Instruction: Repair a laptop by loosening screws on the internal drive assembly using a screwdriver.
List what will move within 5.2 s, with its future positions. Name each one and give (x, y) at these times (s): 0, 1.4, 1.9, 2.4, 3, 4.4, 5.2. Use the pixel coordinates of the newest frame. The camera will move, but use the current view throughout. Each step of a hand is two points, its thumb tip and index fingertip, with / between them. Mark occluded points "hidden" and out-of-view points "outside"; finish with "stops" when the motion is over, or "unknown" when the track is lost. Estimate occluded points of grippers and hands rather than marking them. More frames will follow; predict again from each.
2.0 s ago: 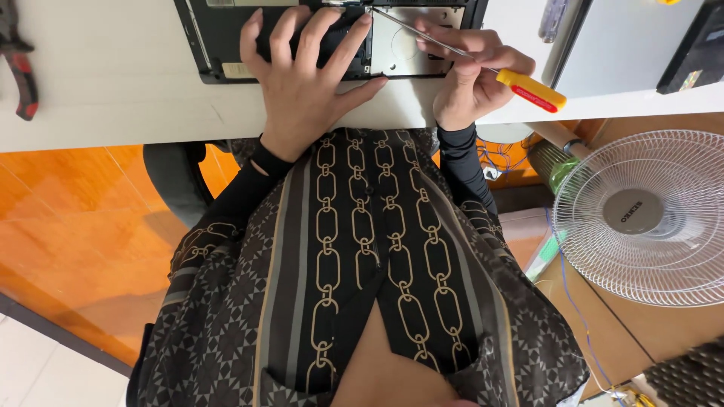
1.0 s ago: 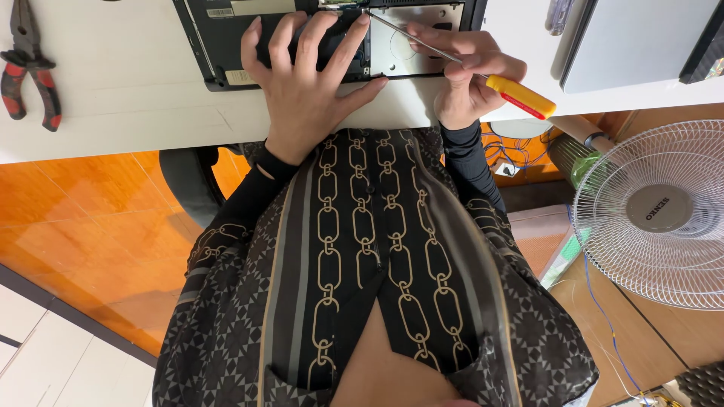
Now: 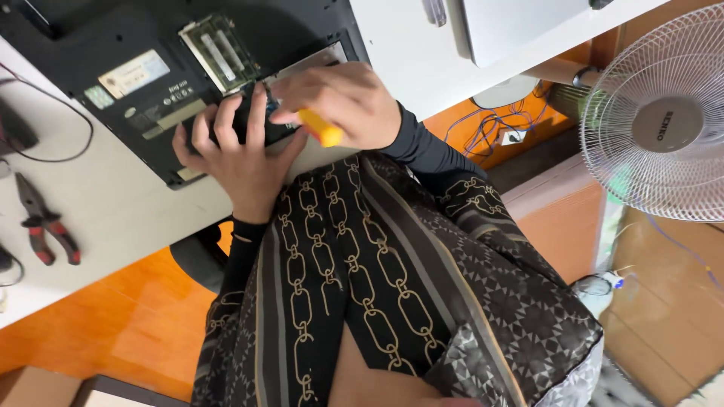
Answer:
yellow and red handled screwdriver: (308, 118) (245, 98) (232, 107) (227, 125) (235, 120) (245, 116) (253, 98)
left hand: (303, 129)/(258, 91) (287, 134)/(241, 98) (289, 133)/(243, 103) (288, 132)/(245, 103) (289, 134)/(242, 105) (291, 133)/(246, 101) (291, 132)/(238, 99)
right hand: (284, 120)/(286, 105) (254, 106)/(249, 91) (250, 104)/(225, 95) (225, 136)/(222, 121) (237, 119)/(234, 100) (254, 108)/(254, 102) (260, 90)/(268, 78)

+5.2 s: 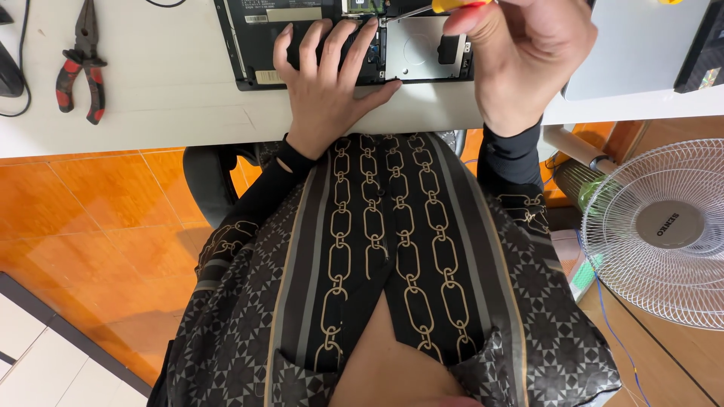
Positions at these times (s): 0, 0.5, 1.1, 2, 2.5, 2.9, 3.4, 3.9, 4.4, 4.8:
yellow and red handled screwdriver: (439, 6) (492, 5) hidden hidden hidden (631, 50) (541, 55) (513, 46) (521, 41) (517, 37)
left hand: (390, 82)/(366, 25) (392, 85)/(370, 28) (406, 83)/(388, 31) (412, 81)/(388, 28) (405, 80)/(366, 26) (394, 83)/(367, 38) (378, 83)/(363, 43) (380, 79)/(368, 44) (380, 63)/(372, 52) (379, 60)/(373, 55)
right hand: outside outside/(642, 2) outside/(714, 133) outside/(710, 69) unknown

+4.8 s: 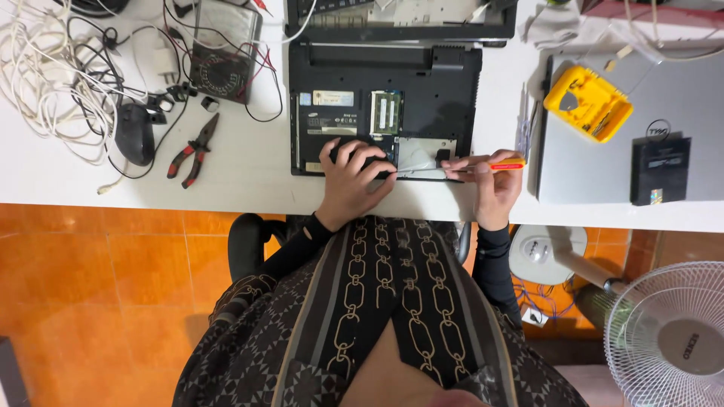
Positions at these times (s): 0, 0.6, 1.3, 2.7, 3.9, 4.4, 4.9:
yellow and red handled screwdriver: (484, 166) (471, 174) (474, 181) (469, 183) (441, 181) (452, 186) (476, 188)
left hand: (393, 175)/(389, 171) (393, 176)/(390, 173) (396, 174)/(393, 171) (395, 173)/(395, 164) (399, 171)/(395, 167) (396, 176)/(394, 175) (411, 177)/(406, 171)
right hand: (482, 161)/(491, 160) (471, 171)/(480, 168) (472, 179)/(483, 173) (471, 180)/(484, 177) (437, 186)/(448, 174) (445, 190)/(465, 175) (472, 192)/(506, 181)

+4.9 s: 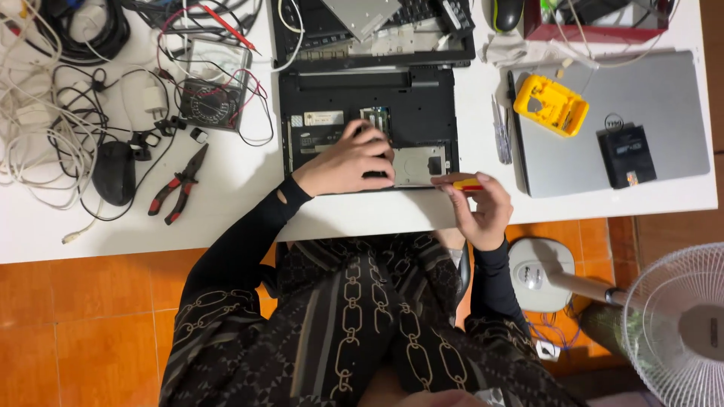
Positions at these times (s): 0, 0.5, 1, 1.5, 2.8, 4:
yellow and red handled screwdriver: (452, 184) (470, 180) (467, 182) (459, 184) (430, 173) (430, 159)
left hand: (390, 187)/(385, 183) (393, 181)/(383, 175) (391, 181)/(382, 176) (388, 180)/(382, 175) (388, 185)/(383, 177) (378, 176)/(377, 172)
right hand: (449, 190)/(478, 171) (468, 180)/(511, 165) (463, 183)/(502, 169) (458, 186)/(492, 176) (426, 175)/(442, 155) (419, 161)/(437, 145)

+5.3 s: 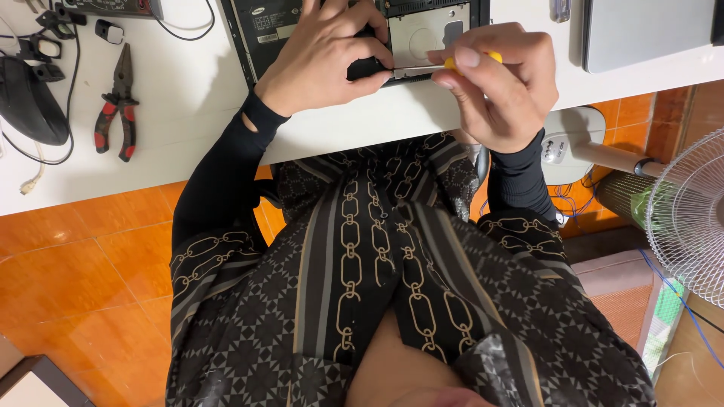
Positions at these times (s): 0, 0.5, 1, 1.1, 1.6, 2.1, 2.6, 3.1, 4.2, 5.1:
yellow and red handled screwdriver: (449, 63) (463, 66) (467, 68) (463, 67) (448, 73) (447, 70) (444, 67) (443, 59) (425, 24) hidden
left hand: (376, 74)/(374, 69) (377, 77)/(375, 66) (378, 75)/(373, 65) (378, 75)/(374, 65) (379, 77)/(374, 66) (377, 75)/(374, 67) (378, 75)/(375, 67) (379, 74)/(372, 68) (380, 83)/(371, 73) (365, 85)/(350, 8)
right hand: (430, 67)/(459, 52) (452, 69)/(492, 50) (459, 73)/(498, 53) (454, 73)/(492, 54) (429, 80)/(459, 68) (430, 74)/(458, 62) (424, 75)/(451, 63) (435, 73)/(450, 46) (425, 20)/outside unknown

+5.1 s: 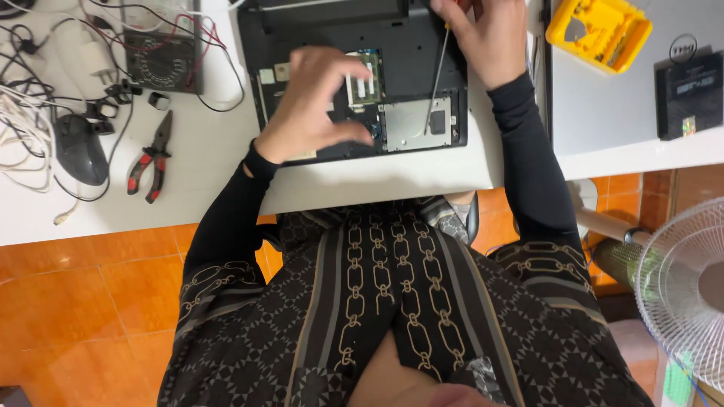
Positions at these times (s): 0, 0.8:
left hand: (374, 144)/(366, 89) (188, 10)/outside

